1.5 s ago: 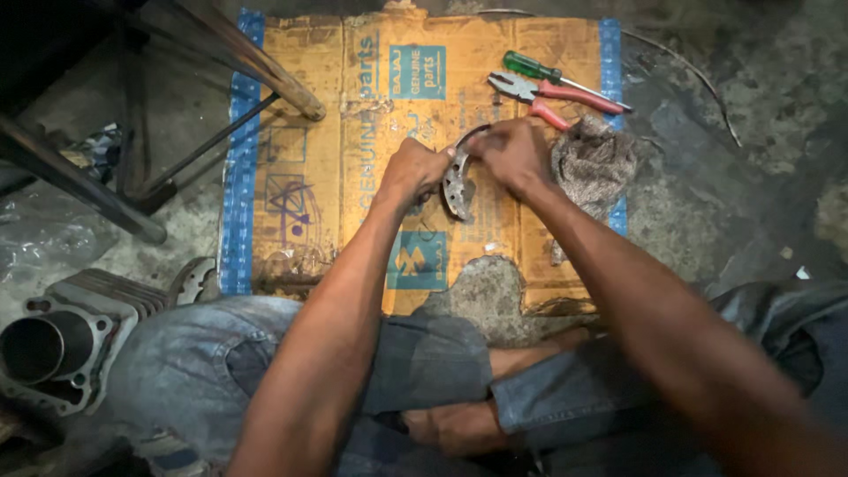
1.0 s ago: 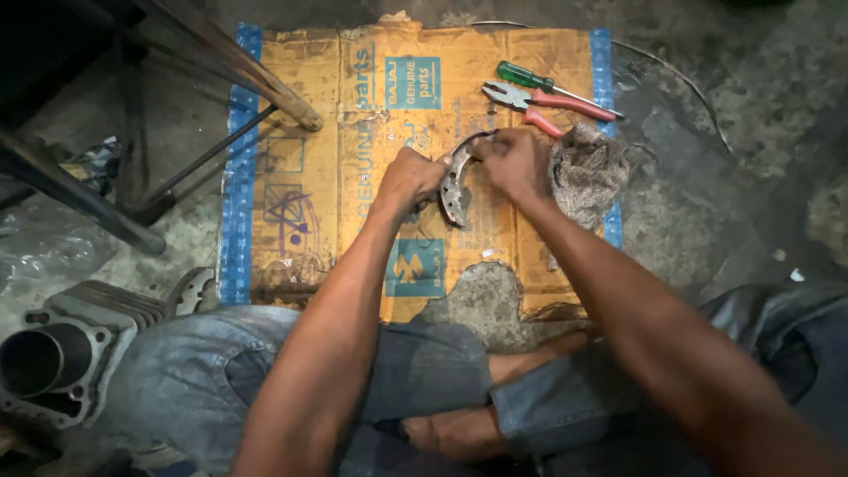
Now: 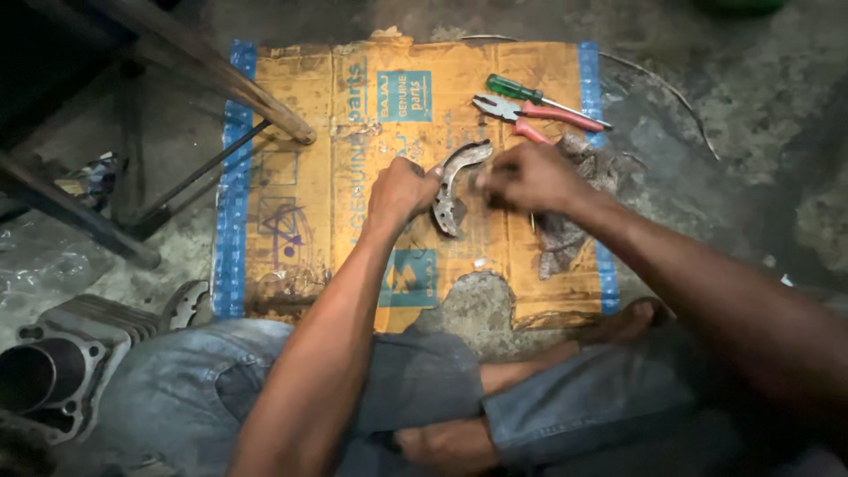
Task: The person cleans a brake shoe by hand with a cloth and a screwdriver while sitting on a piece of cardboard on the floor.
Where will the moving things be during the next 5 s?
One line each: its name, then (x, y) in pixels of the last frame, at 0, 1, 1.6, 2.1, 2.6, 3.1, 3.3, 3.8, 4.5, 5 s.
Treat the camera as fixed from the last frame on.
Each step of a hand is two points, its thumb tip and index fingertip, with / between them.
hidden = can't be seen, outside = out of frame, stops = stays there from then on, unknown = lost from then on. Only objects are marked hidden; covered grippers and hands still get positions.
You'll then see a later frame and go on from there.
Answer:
curved metal brake shoe: (447, 183) (468, 186) (470, 199) (473, 215) (473, 215) (473, 215) (473, 215) (473, 215) (462, 173) (461, 171)
dirty grey cloth rag: (572, 219) (576, 219) (465, 176) (367, 122) (471, 158) (461, 182) (446, 167) (564, 166) (542, 178) (513, 184)
small dark sandpaper piece: (480, 187) (479, 182) (476, 186) (472, 190) (489, 148) (594, 67) (555, 162) (554, 167) (552, 175) (552, 175)
left hand: (440, 171)/(420, 186) (465, 165)/(451, 163) (431, 114)/(453, 113) (324, 73)/(339, 59) (483, 137)/(476, 117) (478, 179)/(451, 130) (434, 99)/(442, 89) (425, 123)/(407, 143) (445, 169)/(423, 193) (443, 163)/(420, 190)
right hand: (483, 184)/(494, 187) (576, 166)/(565, 161) (445, 168)/(447, 164) (479, 200)/(468, 182) (482, 133)/(478, 121) (591, 75)/(583, 80) (542, 147)/(541, 122) (538, 118)/(557, 132) (473, 165)/(477, 156) (477, 224)/(456, 217)

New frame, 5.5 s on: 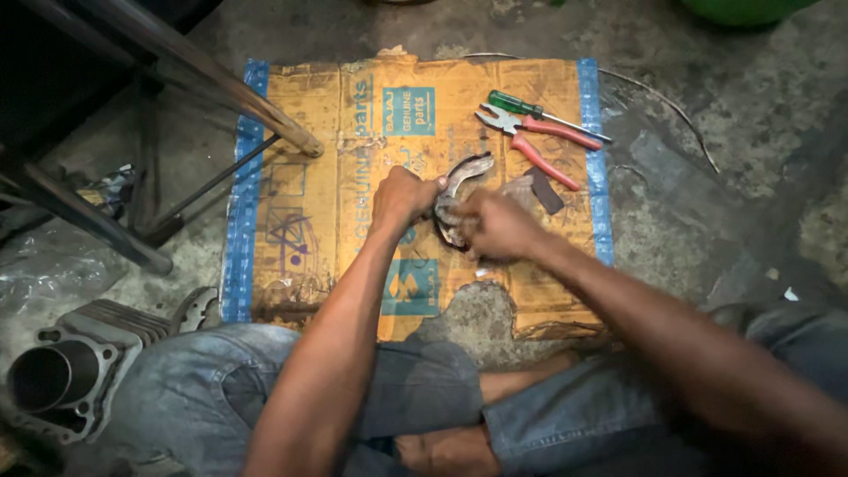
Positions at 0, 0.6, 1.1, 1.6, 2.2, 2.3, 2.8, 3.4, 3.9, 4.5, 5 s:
curved metal brake shoe: (447, 195) (456, 205) (451, 181) (449, 179) (432, 171) (430, 170) (430, 165) (431, 169) (425, 171) (426, 167) (422, 162)
dirty grey cloth rag: (510, 199) (540, 274) (511, 244) stops
small dark sandpaper piece: (543, 191) (543, 191) (529, 179) (521, 150) (455, 198) (452, 198) (448, 191) (449, 179) (453, 206) (444, 202) (441, 197)
left hand: (444, 180)/(420, 202) (447, 185)/(421, 187) (437, 179)/(424, 190) (439, 178)/(428, 185) (437, 175)/(427, 208) (438, 176)/(428, 208) (438, 176)/(430, 206) (440, 178)/(426, 206) (436, 180)/(427, 193) (437, 179)/(427, 194) (437, 176)/(428, 205)
right hand: (468, 223)/(450, 206) (484, 250)/(519, 234) (527, 187)/(545, 186) (520, 131)/(510, 139) (449, 194)/(460, 184) (452, 193)/(460, 185) (446, 196)/(459, 190) (454, 184)/(451, 172) (470, 211)/(449, 198) (462, 207)/(448, 202) (447, 205)/(457, 194)

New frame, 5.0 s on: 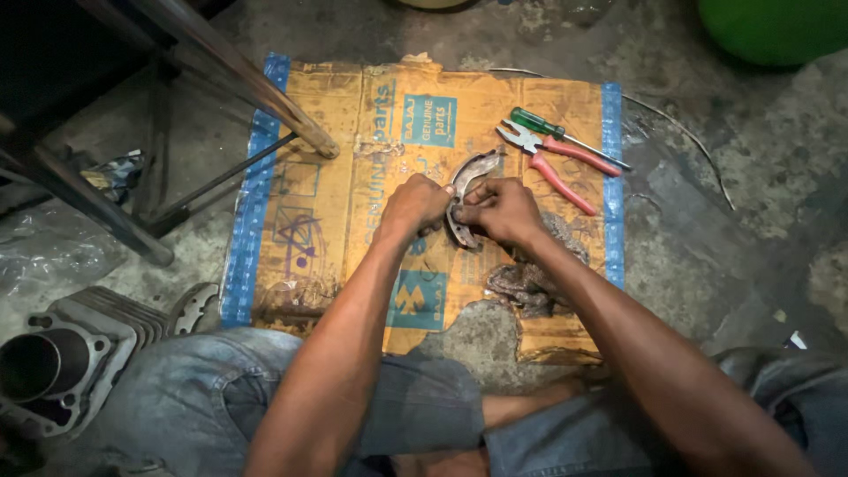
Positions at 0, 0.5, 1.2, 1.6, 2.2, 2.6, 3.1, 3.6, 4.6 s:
small dark sandpaper piece: (460, 213) (460, 210) (467, 202) (475, 178) (470, 197) (470, 180) (471, 189) (476, 175) (470, 179)
right hand: (461, 217)/(471, 206) (460, 215)/(476, 218) (464, 190)/(480, 195) (468, 182)/(480, 189) (465, 186)/(483, 196) (466, 178)/(479, 188) (462, 186)/(470, 202) (468, 181)/(471, 191) (471, 189)/(484, 201)

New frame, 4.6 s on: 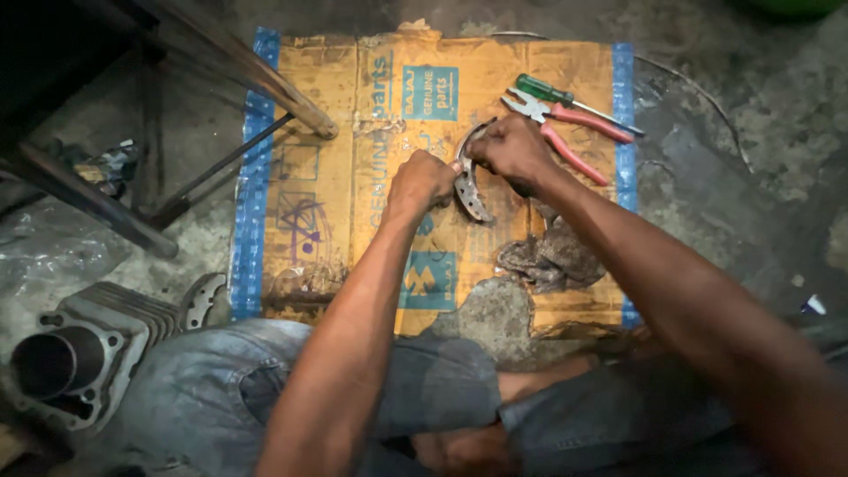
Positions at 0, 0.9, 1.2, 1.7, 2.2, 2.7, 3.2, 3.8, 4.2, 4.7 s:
small dark sandpaper piece: (476, 152) (471, 186) (471, 192) (474, 178) (471, 175) (490, 216) (488, 215) (492, 216) stops
left hand: (462, 167)/(440, 186) (463, 168)/(441, 181) (462, 167)/(443, 178) (465, 170)/(444, 184) (464, 169)/(439, 177) (463, 166)/(435, 169) (461, 167)/(436, 173) (461, 169)/(440, 177) stops
right hand: (476, 162)/(490, 175) (465, 178)/(489, 187) (468, 179)/(485, 188) (473, 184)/(482, 189) (474, 185)/(495, 192) (484, 212)/(494, 209) (487, 214)/(500, 216) (487, 210)/(500, 218) (482, 210)/(493, 211) (489, 212)/(503, 222)

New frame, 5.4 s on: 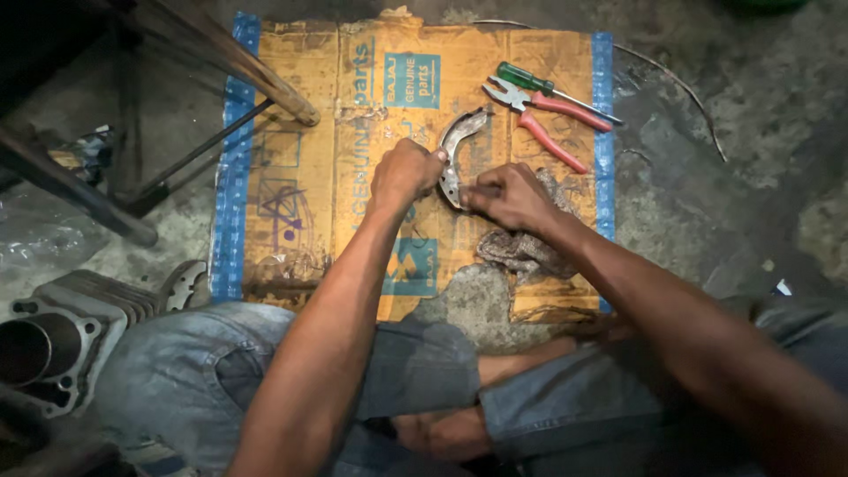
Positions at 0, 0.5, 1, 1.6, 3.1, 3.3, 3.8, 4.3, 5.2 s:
small dark sandpaper piece: (470, 197) (473, 200) (473, 199) (454, 180) (458, 164) (454, 165) (457, 185) (457, 182) (460, 160)
right hand: (462, 194)/(485, 205) (466, 200)/(484, 208) (463, 197)/(486, 206) (454, 189)/(470, 190) (450, 170)/(467, 176) (451, 170)/(465, 174) (458, 179)/(470, 181) (456, 180)/(468, 178) (459, 152)/(472, 167)

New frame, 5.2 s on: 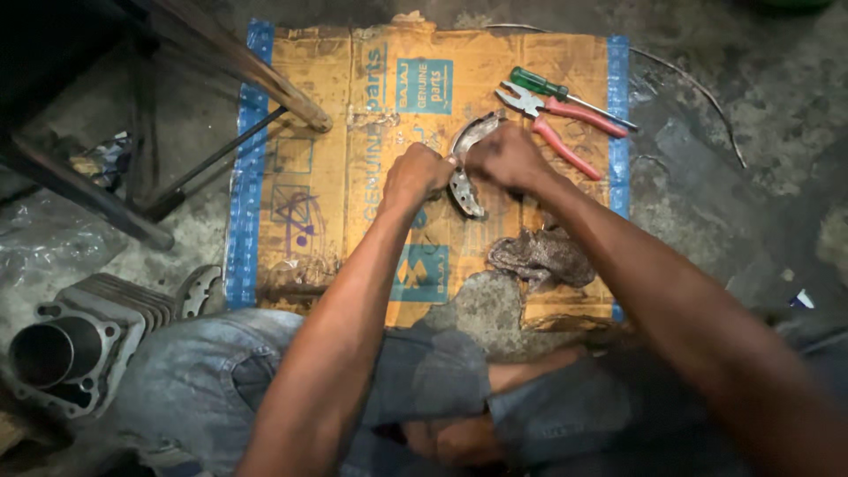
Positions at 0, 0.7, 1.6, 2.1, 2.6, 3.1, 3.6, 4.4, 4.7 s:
small dark sandpaper piece: (469, 162) (482, 129) (483, 125) (471, 132) (470, 156) (469, 184) (477, 146) (490, 127) (487, 129)
right hand: (468, 154)/(481, 169) (479, 131)/(487, 151) (478, 124)/(489, 141) (470, 143)/(483, 150) (467, 159)/(476, 154) (475, 170)/(471, 172) (466, 138)/(483, 158) (490, 124)/(492, 144) (487, 123)/(489, 140)

